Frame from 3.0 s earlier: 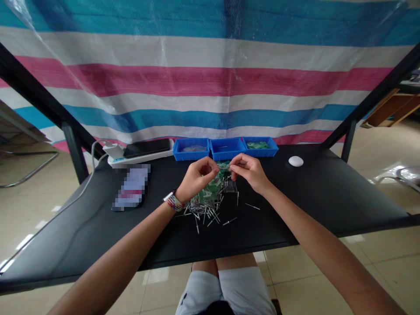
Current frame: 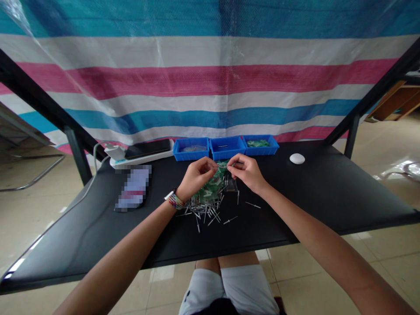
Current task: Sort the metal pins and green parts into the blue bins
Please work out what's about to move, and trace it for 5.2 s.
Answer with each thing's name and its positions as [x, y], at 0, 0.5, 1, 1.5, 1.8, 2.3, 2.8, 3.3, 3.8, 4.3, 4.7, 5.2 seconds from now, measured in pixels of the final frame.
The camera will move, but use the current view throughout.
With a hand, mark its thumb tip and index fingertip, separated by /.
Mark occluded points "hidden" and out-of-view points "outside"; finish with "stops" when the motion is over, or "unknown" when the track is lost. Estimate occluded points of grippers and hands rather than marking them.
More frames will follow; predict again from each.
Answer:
packet of green parts: hidden hidden hidden hidden hidden [224, 167] [221, 166] [221, 165] [221, 162] [220, 160] [240, 144] [258, 144]
metal pin: [224, 166] [224, 167] [224, 167] [231, 148] [223, 147] hidden hidden hidden hidden hidden hidden hidden
left hand: [219, 169]/[217, 169] [220, 169]/[216, 171] [220, 169]/[217, 170] [218, 167]/[216, 168] [216, 169]/[216, 168] [216, 167]/[216, 168] [221, 170]/[217, 173] [220, 168]/[214, 173] [215, 162]/[213, 164] [217, 164]/[214, 163] [215, 163]/[218, 161] [214, 164]/[216, 165]
right hand: [226, 167]/[230, 166] [226, 168]/[228, 166] [228, 167]/[230, 166] [234, 152]/[236, 151] [237, 156]/[236, 156] [237, 166]/[234, 166] [225, 166]/[223, 163] [222, 169]/[224, 169] [228, 164]/[223, 156] [228, 163]/[226, 151] [246, 147]/[250, 139] [260, 145]/[256, 138]

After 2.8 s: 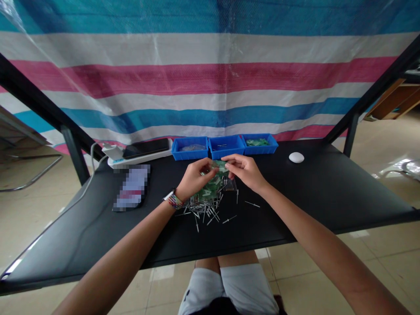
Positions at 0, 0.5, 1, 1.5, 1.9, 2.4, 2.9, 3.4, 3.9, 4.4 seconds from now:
packet of green parts: [220, 165] [219, 164] [220, 161] [219, 159] [239, 143] [256, 143] stops
left hand: [220, 169]/[215, 172] [219, 167]/[213, 172] [214, 162]/[211, 163] [216, 163]/[213, 162] [214, 163]/[217, 160] [213, 164]/[215, 164] [213, 164]/[214, 165] [213, 164]/[215, 165] [213, 164]/[214, 165] [218, 166]/[217, 169]
right hand: [224, 165]/[222, 162] [221, 169]/[223, 168] [227, 164]/[222, 155] [227, 162]/[225, 150] [245, 146]/[249, 138] [260, 144]/[255, 137] [237, 166]/[233, 168] [233, 177]/[231, 178] [236, 177]/[234, 178] [229, 173]/[230, 174]

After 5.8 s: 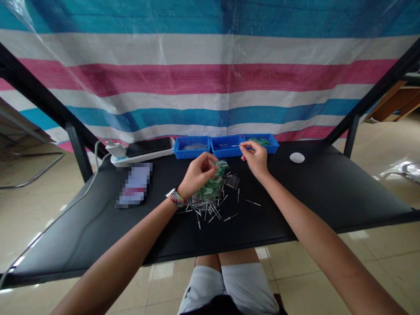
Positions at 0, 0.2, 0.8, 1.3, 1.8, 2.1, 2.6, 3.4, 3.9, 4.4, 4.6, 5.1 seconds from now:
metal pin: [237, 146] [223, 146] hidden hidden hidden hidden hidden hidden hidden hidden hidden hidden
metal pin: hidden hidden [231, 175] [226, 171] [224, 165] [222, 164] [225, 164] [225, 165] [224, 164] [239, 145] [224, 146] hidden
left hand: [220, 167]/[217, 163] [220, 167]/[217, 163] [217, 165]/[215, 161] [219, 164]/[216, 174] [220, 167]/[217, 174] [220, 167]/[217, 168] stops
right hand: [240, 147]/[239, 146] [241, 150]/[237, 148] [237, 175]/[235, 176] [228, 171]/[229, 170] [226, 168]/[227, 165] [225, 166]/[227, 165] [228, 162]/[232, 162] [227, 164]/[232, 163] [228, 163]/[230, 163] [242, 145]/[244, 146] [240, 149]/[236, 147] [233, 174]/[230, 176]

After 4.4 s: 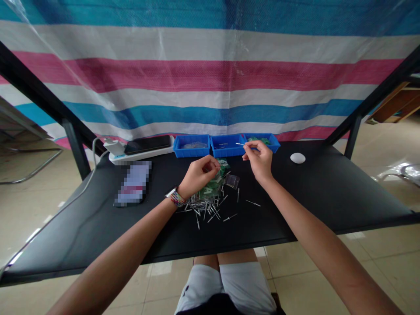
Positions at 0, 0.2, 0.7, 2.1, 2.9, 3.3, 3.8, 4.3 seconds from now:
metal pin: [240, 144] [225, 145] hidden hidden hidden hidden hidden hidden
metal pin: hidden hidden [228, 174] [223, 164] [223, 163] [223, 163] [224, 163] [225, 146]
right hand: [243, 145]/[245, 146] [241, 149]/[237, 147] [233, 174]/[231, 175] [226, 166]/[229, 165] [228, 163]/[231, 163] [227, 164]/[230, 162] [229, 161]/[232, 161] [238, 151]/[237, 153]

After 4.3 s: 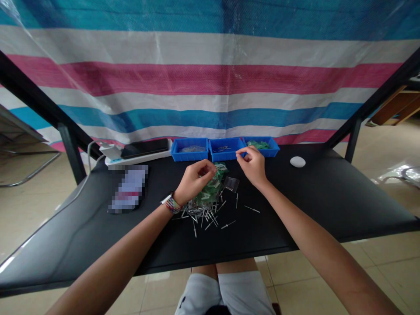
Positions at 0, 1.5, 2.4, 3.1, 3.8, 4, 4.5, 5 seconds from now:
small clear plastic bag: [231, 184] [231, 184] [231, 184] [231, 184] [231, 184] [231, 184] [231, 184] [228, 175]
metal pin: hidden [222, 169] [222, 169] [223, 164] [225, 149] hidden hidden hidden
left hand: [217, 171]/[216, 174] [217, 170]/[215, 177] [218, 169]/[215, 175] [217, 171]/[216, 171] [228, 195]/[231, 184] [227, 194]/[230, 187] [227, 194]/[229, 188] [227, 189]/[224, 187]
right hand: [237, 155]/[235, 157] [225, 169]/[228, 170] [223, 172]/[228, 170] [229, 163]/[232, 164] [238, 155]/[234, 156] [234, 159]/[230, 161] [228, 168]/[226, 170] [232, 175]/[228, 166]

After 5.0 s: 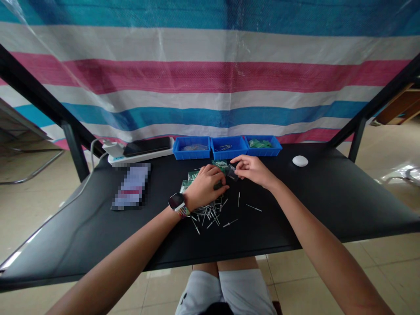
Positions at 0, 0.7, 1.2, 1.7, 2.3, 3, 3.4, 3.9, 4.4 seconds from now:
small clear plastic bag: [230, 173] [224, 167] [223, 167] [224, 160] [219, 163] [189, 144] [182, 142] [197, 147] [197, 147]
left hand: [229, 187]/[225, 186] [221, 169]/[219, 176] [216, 165]/[213, 175] [219, 164]/[219, 169] [214, 161]/[212, 165] [188, 147]/[183, 149] [184, 144]/[180, 148] [179, 147]/[183, 147] [187, 148]/[187, 149]
right hand: [234, 173]/[230, 165] [229, 164]/[229, 165] [228, 164]/[225, 164] [227, 168]/[221, 162] [228, 170]/[222, 170] [224, 177]/[219, 177] [192, 207]/[183, 209] [184, 208]/[174, 204] [200, 185]/[197, 191]

